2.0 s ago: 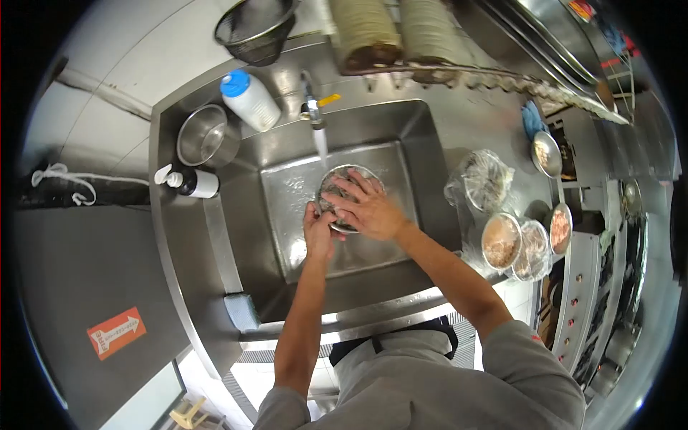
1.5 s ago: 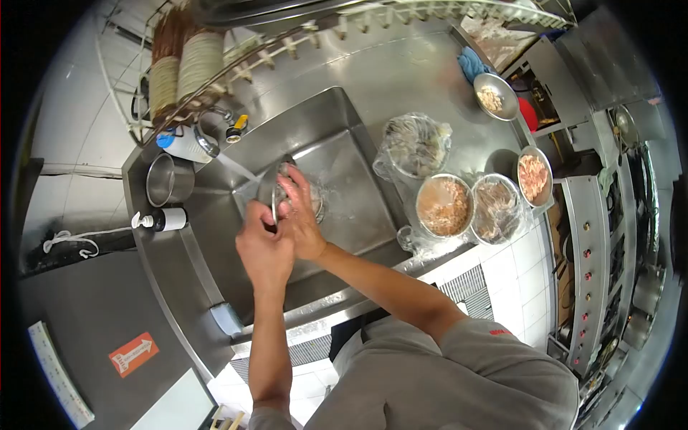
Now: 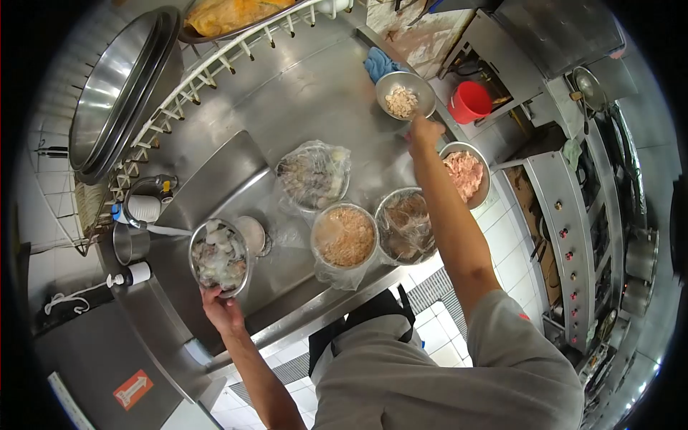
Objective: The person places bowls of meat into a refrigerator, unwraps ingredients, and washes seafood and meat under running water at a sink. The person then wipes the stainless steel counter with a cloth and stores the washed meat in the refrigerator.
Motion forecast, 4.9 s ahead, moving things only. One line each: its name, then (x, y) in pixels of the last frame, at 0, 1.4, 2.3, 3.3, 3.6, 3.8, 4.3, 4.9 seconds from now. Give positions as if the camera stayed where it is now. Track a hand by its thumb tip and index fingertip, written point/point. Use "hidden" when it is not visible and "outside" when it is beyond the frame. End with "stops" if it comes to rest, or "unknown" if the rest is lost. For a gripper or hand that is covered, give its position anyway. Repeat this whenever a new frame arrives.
uncovered steel bowl of seafood: (219, 258) (239, 369) (240, 381) (258, 397) outside outside outside hidden
steel bowl of pink raw meat: (464, 175) (464, 175) (464, 175) (353, 148) (244, 198) (231, 224) (232, 241) (223, 275)
steel bowl of brown meat chunks: (406, 226) (406, 226) (408, 225) (413, 213) stops
clear plastic bag: (406, 226) (406, 226) (408, 225) (419, 214) stops
left hand: (216, 287)/(207, 273) (246, 388)/(238, 376) (250, 399)/(245, 390) (271, 409)/(263, 402) outside outside outside (219, 329)/(202, 321)
right hand: (419, 112)/(426, 119) (355, 274)/(346, 261) (422, 234)/(411, 207) (373, 177)/(383, 168) (247, 218)/(253, 206) (232, 247)/(240, 230) (237, 265)/(240, 258) (230, 281)/(229, 276)

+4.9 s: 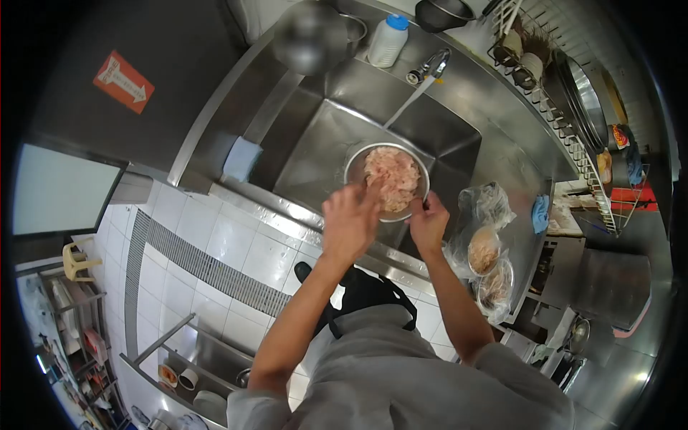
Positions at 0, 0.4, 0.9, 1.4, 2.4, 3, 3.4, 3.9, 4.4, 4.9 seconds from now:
steel bowl of pink raw meat: (387, 182) (392, 178) (530, 241) (515, 298) (525, 294) stops
plastic-wrapped bowl of orange minced food: (483, 250) (483, 250) (483, 250) (480, 251) (466, 259) (466, 275) stops
plastic-wrapped bowl of grey shrimp: (487, 206) (487, 206) (487, 206) (487, 206) (487, 206) (487, 206) (484, 207) (442, 198) (408, 184) (414, 181)
blue cloth: (541, 214) (541, 214) (541, 214) (541, 214) (541, 214) (541, 214) (541, 214) (539, 188) (522, 199) (456, 202)
left hand: (370, 212)/(368, 187) (384, 182)/(375, 161) (416, 205)/(413, 193) (465, 250)/(465, 235) (454, 255)/(454, 247) (475, 216)/(466, 210) (475, 211)/(472, 203) (430, 202)/(428, 191) (396, 201)/(393, 185) (406, 197)/(403, 181)
right hand: (418, 198)/(414, 194) (420, 192)/(416, 189) (536, 263)/(534, 259) (510, 315)/(509, 317) (502, 285)/(510, 274) (501, 237)/(504, 224) (501, 227)/(507, 217) (527, 188)/(533, 185) (525, 209)/(531, 199) (464, 210)/(465, 198)

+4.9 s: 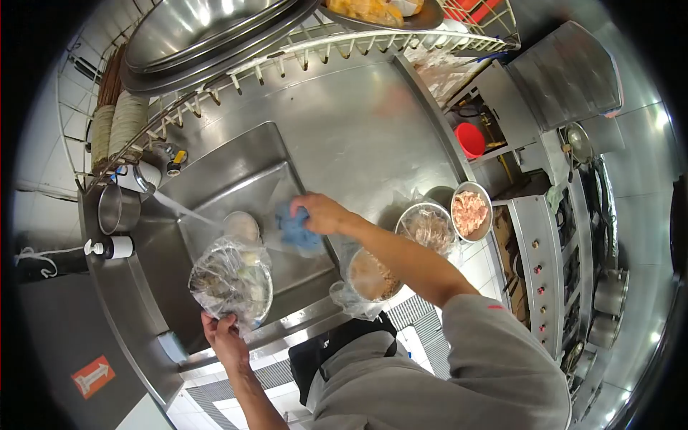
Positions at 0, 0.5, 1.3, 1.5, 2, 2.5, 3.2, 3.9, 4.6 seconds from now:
steel bowl of pink raw meat: (471, 212) (471, 212) (471, 212) (471, 212) (471, 212) (472, 209) (441, 162) stops
steel bowl of brown meat chunks: (426, 231) (426, 231) (426, 231) (426, 231) (426, 231) (426, 231) (422, 235) (452, 176) (460, 228)
clear plastic bag: (426, 229) (426, 229) (426, 229) (426, 229) (426, 229) (426, 229) (429, 236) (458, 175) (468, 228)
plastic-wrapped bowl of grey shrimp: (231, 283) (231, 282) (257, 276) (281, 238) (348, 168) stops
blue cloth: (297, 226) (350, 137) (221, 186) (332, 145) (458, 158) (511, 230) (470, 199) (440, 236) (398, 222)
left hand: (230, 317)/(217, 308) (229, 315)/(215, 310) (250, 307)/(239, 301) (271, 270)/(261, 262) (341, 193)/(329, 192) (456, 197)/(450, 181) (414, 209)/(410, 193) (424, 168)/(422, 147) (443, 214)/(444, 201)
right hand: (313, 221)/(303, 211) (347, 147)/(350, 128) (237, 168)/(222, 167) (354, 146)/(340, 135) (475, 173)/(469, 160) (514, 239)/(523, 223) (478, 212)/(476, 194) (434, 241)/(433, 220) (404, 249)/(406, 233)

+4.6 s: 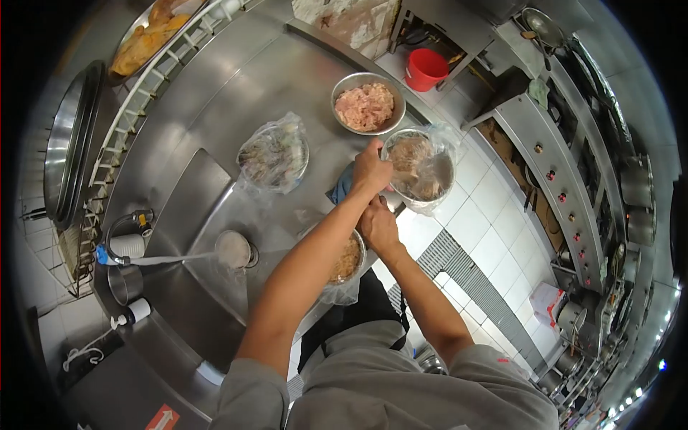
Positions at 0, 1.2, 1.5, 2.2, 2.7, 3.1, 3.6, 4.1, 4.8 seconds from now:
steel bowl of brown meat chunks: (417, 167) (411, 158) (411, 158) (411, 158) (406, 168) (406, 169) (407, 166) (429, 149) (413, 149)
clear plastic bag: (423, 164) (412, 154) (412, 154) (421, 152) (416, 169) (413, 176) (411, 169) (421, 150) (377, 146)
plastic-wrapped bowl of orange minced food: (342, 258) (214, 277) (279, 225) (338, 205) stops
blue cloth: (345, 187) (303, 207) (310, 224) (322, 258) stops
left hand: (386, 161)/(384, 145) (203, 303)/(197, 290) (254, 249)/(249, 240) (384, 156)/(368, 144) (369, 139)/(363, 137) (376, 154)/(371, 149) (371, 143)/(368, 146) (365, 121)/(369, 124) (343, 109)/(329, 115)
right hand: (363, 213)/(359, 195) (317, 220)/(308, 201) (326, 262)/(321, 245) (447, 144)/(454, 148) (463, 194)/(467, 192) (443, 192)/(438, 187) (439, 183)/(435, 187) (467, 164)/(459, 168) (455, 156)/(450, 164)

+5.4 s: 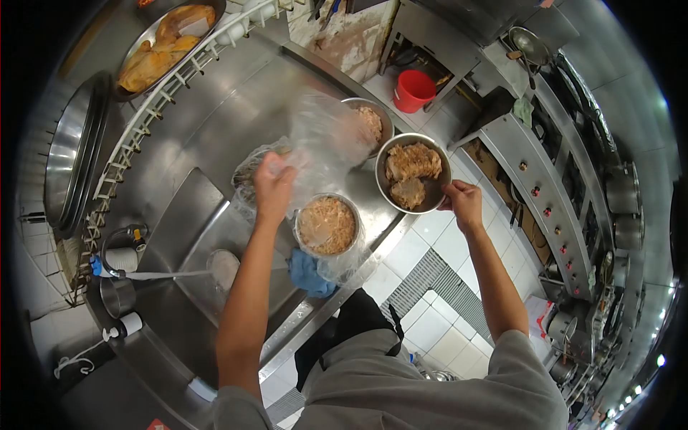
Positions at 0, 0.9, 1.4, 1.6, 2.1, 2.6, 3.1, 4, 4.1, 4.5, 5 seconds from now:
steel bowl of pink raw meat: (363, 126) (341, 127) (335, 149) stops
steel bowl of brown meat chunks: (413, 173) (395, 188) stops
clear plastic bag: (323, 143) (255, 241) (279, 231) (272, 239) (218, 396) outside outside outside outside hidden hidden
left hand: (290, 172)/(288, 165) (260, 205)/(248, 208) (273, 211)/(262, 205) (263, 225)/(257, 216) (209, 402)/(207, 398) outside outside outside outside outside outside
right hand: (445, 185)/(441, 191) (336, 148)/(331, 135) (358, 186)/(345, 177) (357, 178)/(344, 169) (274, 353)/(259, 354) outside outside outside outside outside (336, 423)/(338, 416)

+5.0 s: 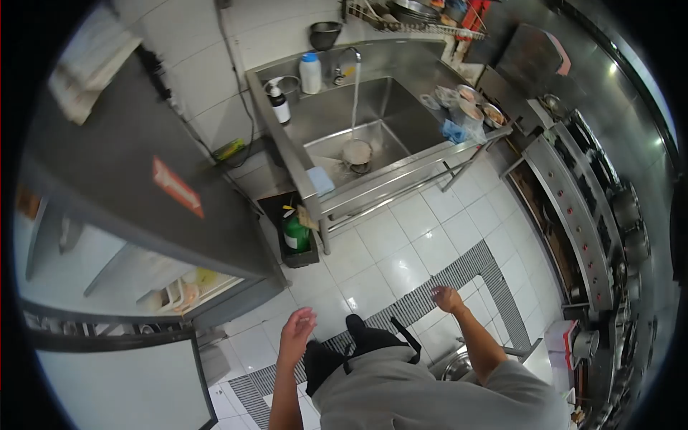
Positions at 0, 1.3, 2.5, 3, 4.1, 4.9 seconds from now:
left hand: (310, 320)/(309, 311) (362, 155)/(357, 148) (354, 144)/(346, 153) (348, 151)/(343, 156) (351, 149)/(347, 154) (349, 144)/(348, 147)
right hand: (431, 297)/(433, 291) (366, 158)/(368, 158) (358, 150)/(364, 139) (355, 151)/(359, 143) (354, 143)/(354, 145) (354, 142)/(353, 146)

